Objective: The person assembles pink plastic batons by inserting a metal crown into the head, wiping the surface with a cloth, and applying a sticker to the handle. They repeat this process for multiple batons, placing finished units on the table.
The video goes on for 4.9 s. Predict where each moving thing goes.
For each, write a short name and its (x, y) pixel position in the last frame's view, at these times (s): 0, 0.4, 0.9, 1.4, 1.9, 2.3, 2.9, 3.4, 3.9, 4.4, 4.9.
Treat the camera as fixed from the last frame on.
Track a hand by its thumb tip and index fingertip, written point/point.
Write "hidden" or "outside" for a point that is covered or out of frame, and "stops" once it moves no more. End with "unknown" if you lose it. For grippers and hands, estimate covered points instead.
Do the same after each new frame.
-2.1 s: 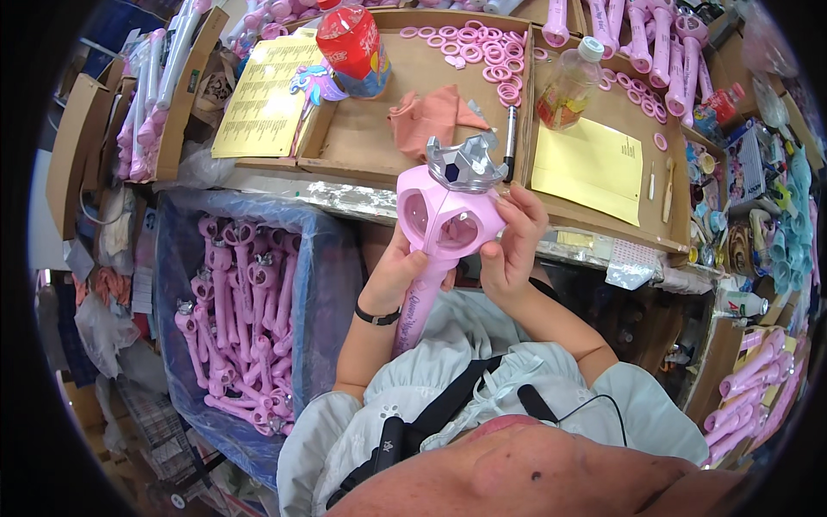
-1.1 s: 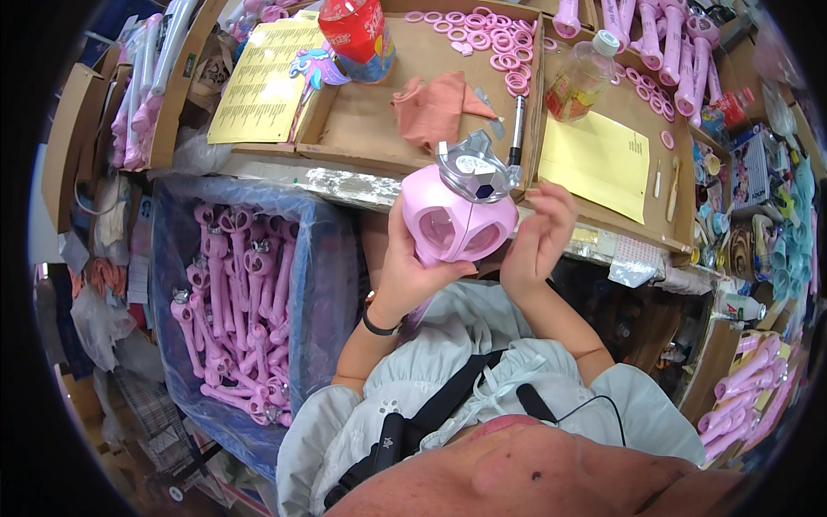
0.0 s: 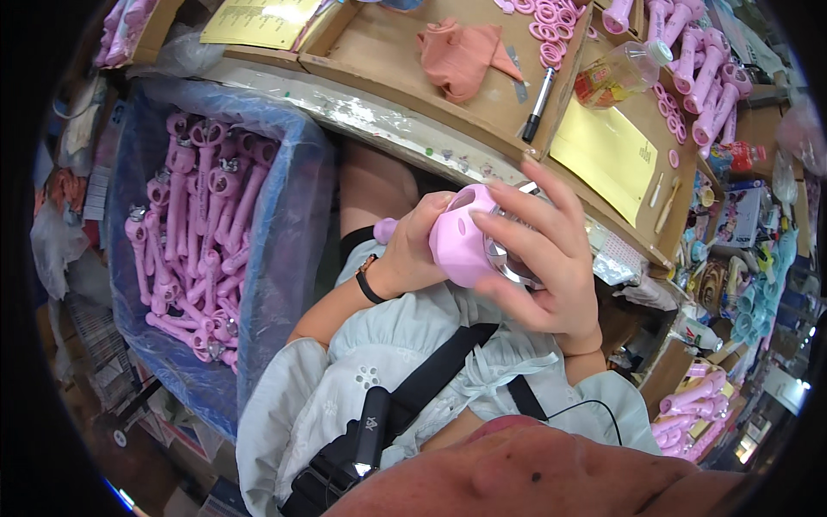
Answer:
pink baton with silver crown: (442, 237) (442, 233) (386, 173) (420, 149) (410, 156) (403, 156) (394, 151) (391, 153) (410, 143) (413, 142) (383, 150)
left hand: (477, 256)/(461, 201) (478, 259)/(454, 197) (375, 189)/(380, 107) (345, 129)/(428, 123) (334, 141)/(417, 130) (331, 136)/(411, 126) (320, 126)/(391, 111) (316, 115)/(381, 102) (421, 152)/(422, 120) (410, 147)/(425, 124) (363, 128)/(386, 112)
right hand: (482, 282)/(485, 222) (490, 257)/(484, 235) (457, 226)/(468, 168) (434, 253)/(453, 225) (429, 259)/(448, 227) (429, 260)/(446, 227) (426, 269)/(442, 227) (443, 291)/(447, 237) (436, 277)/(448, 227) (436, 278)/(446, 230) (429, 285)/(444, 223)

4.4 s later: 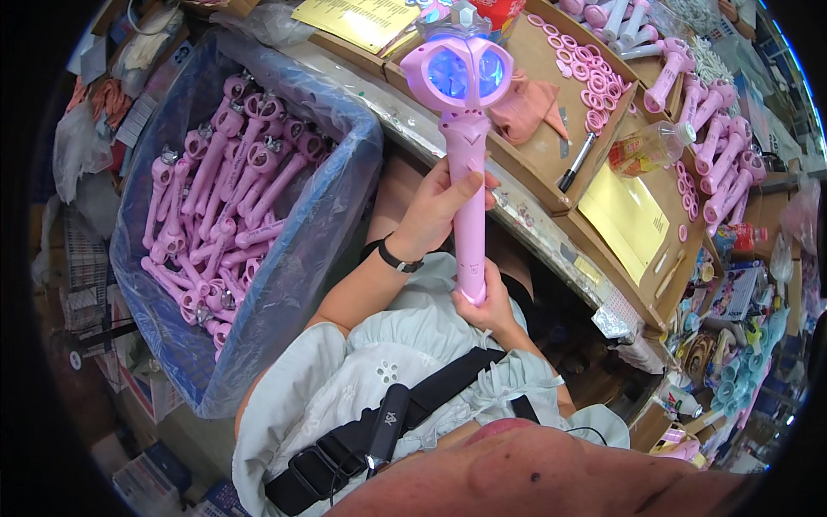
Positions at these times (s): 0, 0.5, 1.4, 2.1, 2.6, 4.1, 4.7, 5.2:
pink baton with silver crown: (467, 168) (441, 168) (465, 178) (454, 182) (456, 182) (469, 177) (468, 178) (440, 212)
left hand: (473, 168)/(484, 155) (436, 141)/(454, 135) (478, 185)/(480, 157) (392, 135)/(461, 113) (468, 186)/(470, 146) (445, 121)/(411, 86) (445, 127)/(414, 91) (426, 224)/(483, 194)
right hand: (452, 299)/(470, 257) (446, 301)/(472, 248) (450, 286)/(471, 257) (451, 301)/(464, 275) (453, 294)/(470, 266) (472, 268)/(493, 239) (478, 270)/(498, 242) (483, 281)/(479, 262)

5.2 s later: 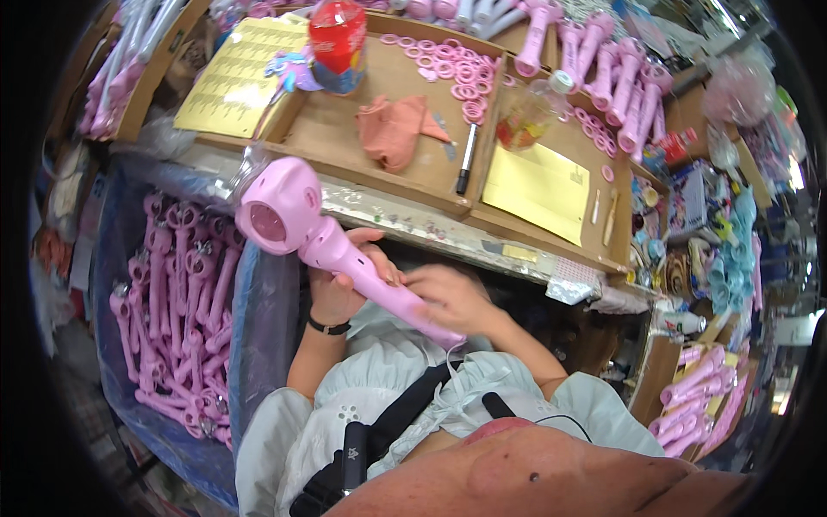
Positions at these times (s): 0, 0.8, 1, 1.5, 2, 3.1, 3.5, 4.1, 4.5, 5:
pink baton with silver crown: (349, 264) (328, 271) (330, 268) (331, 269) (331, 267) (331, 269) (330, 270) (331, 272) (333, 245) (334, 258)
clear sticker with black text: hidden (572, 181) (572, 181) (572, 181) (572, 181) (572, 181) (572, 183) (613, 178) (488, 251) (413, 246)
left hand: (333, 283)/(379, 231) (318, 278)/(342, 237) (320, 275)/(346, 235) (319, 276)/(346, 235) (318, 274)/(345, 235) (320, 276)/(345, 237) (320, 277)/(345, 237) (345, 296)/(342, 238) (339, 256)/(314, 209) (367, 264)/(331, 216)
right hand: (416, 308)/(408, 291) (575, 175)/(579, 160) (575, 175)/(576, 162) (574, 176)/(575, 168) (574, 179)/(576, 174) (572, 184)/(578, 167) (581, 179)/(580, 169) (613, 185)/(616, 178) (513, 233)/(516, 228) (436, 238)/(440, 234)

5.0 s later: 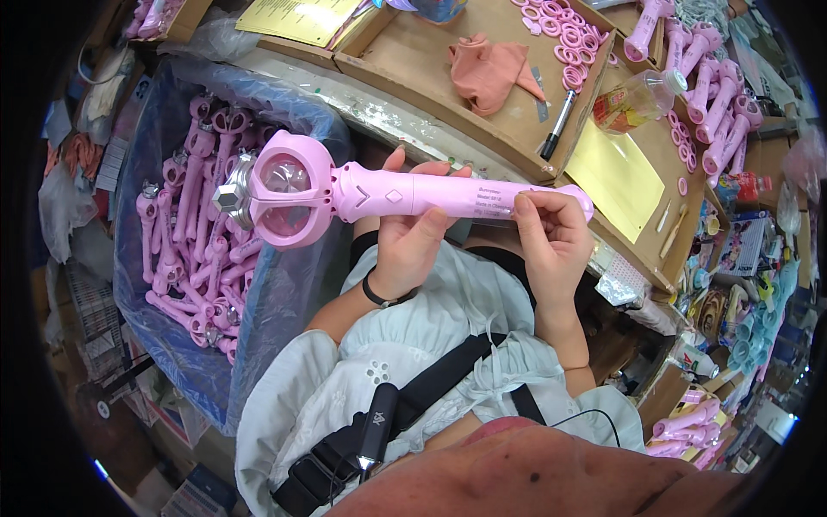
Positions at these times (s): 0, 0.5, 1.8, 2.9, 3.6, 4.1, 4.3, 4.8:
pink baton with silver crown: (401, 194) (398, 195) (400, 198) (452, 83) (445, 125) (471, 115) (464, 123) (581, 82)
clear sticker with black text: (491, 203) (483, 203) (486, 203) (462, 175) hidden hidden hidden hidden
left hand: (437, 210)/(406, 147) (435, 211)/(403, 149) (443, 216)/(403, 149) (423, 133)/(468, 92) (409, 152)/(496, 141) (483, 170)/(469, 124) (482, 157)/(477, 122) (500, 179)/(508, 132)
right hand: (519, 202)/(524, 198) (512, 202)/(516, 199) (498, 203)/(513, 199) (440, 252)/(450, 219) (482, 285)/(442, 261) (448, 254)/(450, 224) (449, 265)/(456, 225) (535, 203)/(533, 167)

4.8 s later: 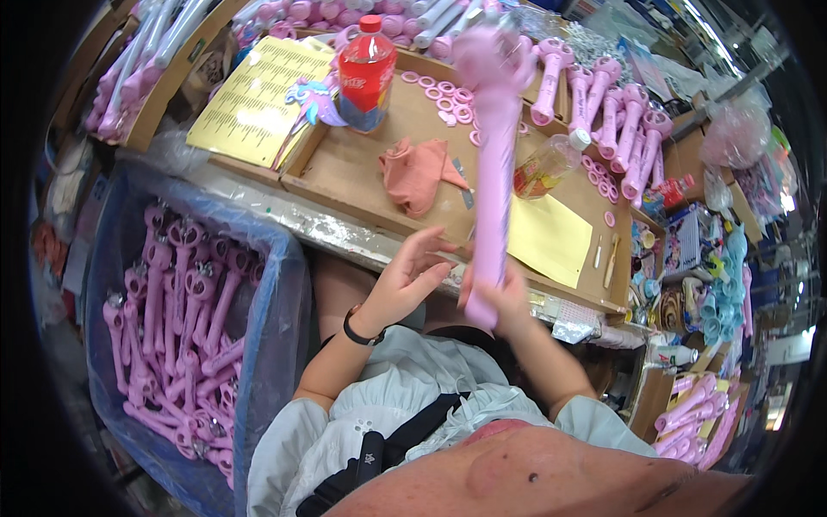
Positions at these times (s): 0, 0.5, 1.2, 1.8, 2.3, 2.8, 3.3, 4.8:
pink baton with silver crown: (496, 168) (511, 64) (497, 76) (435, 254) (442, 264) (517, 57) (528, 46) (544, 61)
yellow sticker sheet: (549, 238) (549, 238) (549, 238) (549, 238) (549, 238) (549, 238) (549, 238) (535, 228)
left hand: (442, 271)/(441, 229) (392, 279)/(396, 266) (373, 267)/(383, 255) (399, 230)/(348, 172) (378, 219)/(351, 190) (423, 238)/(420, 207) (427, 252)/(417, 217) (409, 236)/(405, 209)
right hand: (477, 284)/(469, 252) (509, 106)/(498, 100) (494, 169)/(486, 158) (564, 402)/(514, 373) (537, 411)/(512, 371) (489, 89)/(493, 97) (517, 73)/(537, 73) (584, 222)/(587, 224)

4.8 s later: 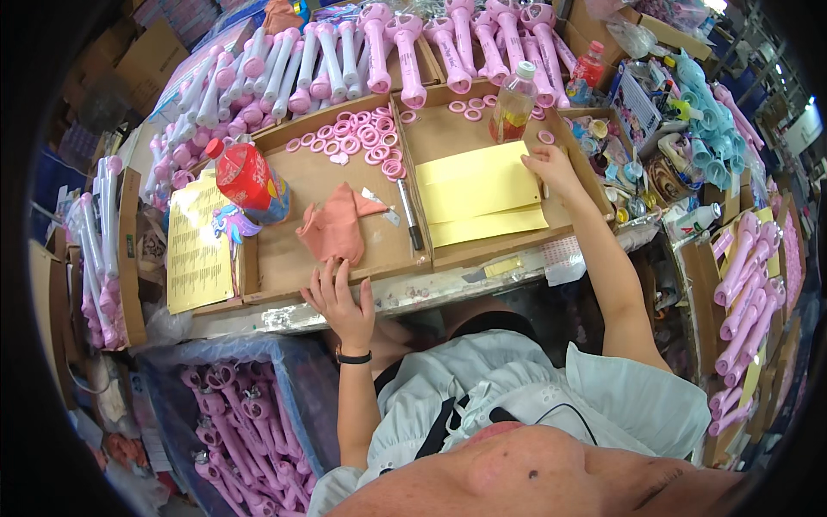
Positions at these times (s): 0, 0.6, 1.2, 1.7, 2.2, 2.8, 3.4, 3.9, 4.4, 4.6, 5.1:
yellow sticker sheet: (481, 194) (480, 261) (499, 312) (508, 300) (510, 296) (443, 283) (420, 281) (394, 305) (420, 353) (452, 347) (463, 327)
left hand: (365, 281)/(345, 263) (355, 288)/(379, 267) (410, 319)/(404, 279) (420, 340)/(399, 285) (425, 333)/(417, 295) (418, 346)/(408, 321) (390, 347)/(365, 315) (419, 347)/(382, 313) (459, 357)/(450, 330) (453, 353)/(451, 336) (390, 354)/(393, 354)
right hand: (521, 159)/(530, 155) (552, 261)/(536, 226) (632, 258)/(559, 242) (603, 282)/(581, 247) (603, 302)/(584, 255) (528, 281)/(526, 235) (504, 294)/(498, 256) (480, 324)/(474, 289) (467, 347)/(463, 319) (469, 322)/(467, 316) (500, 252)/(494, 245)

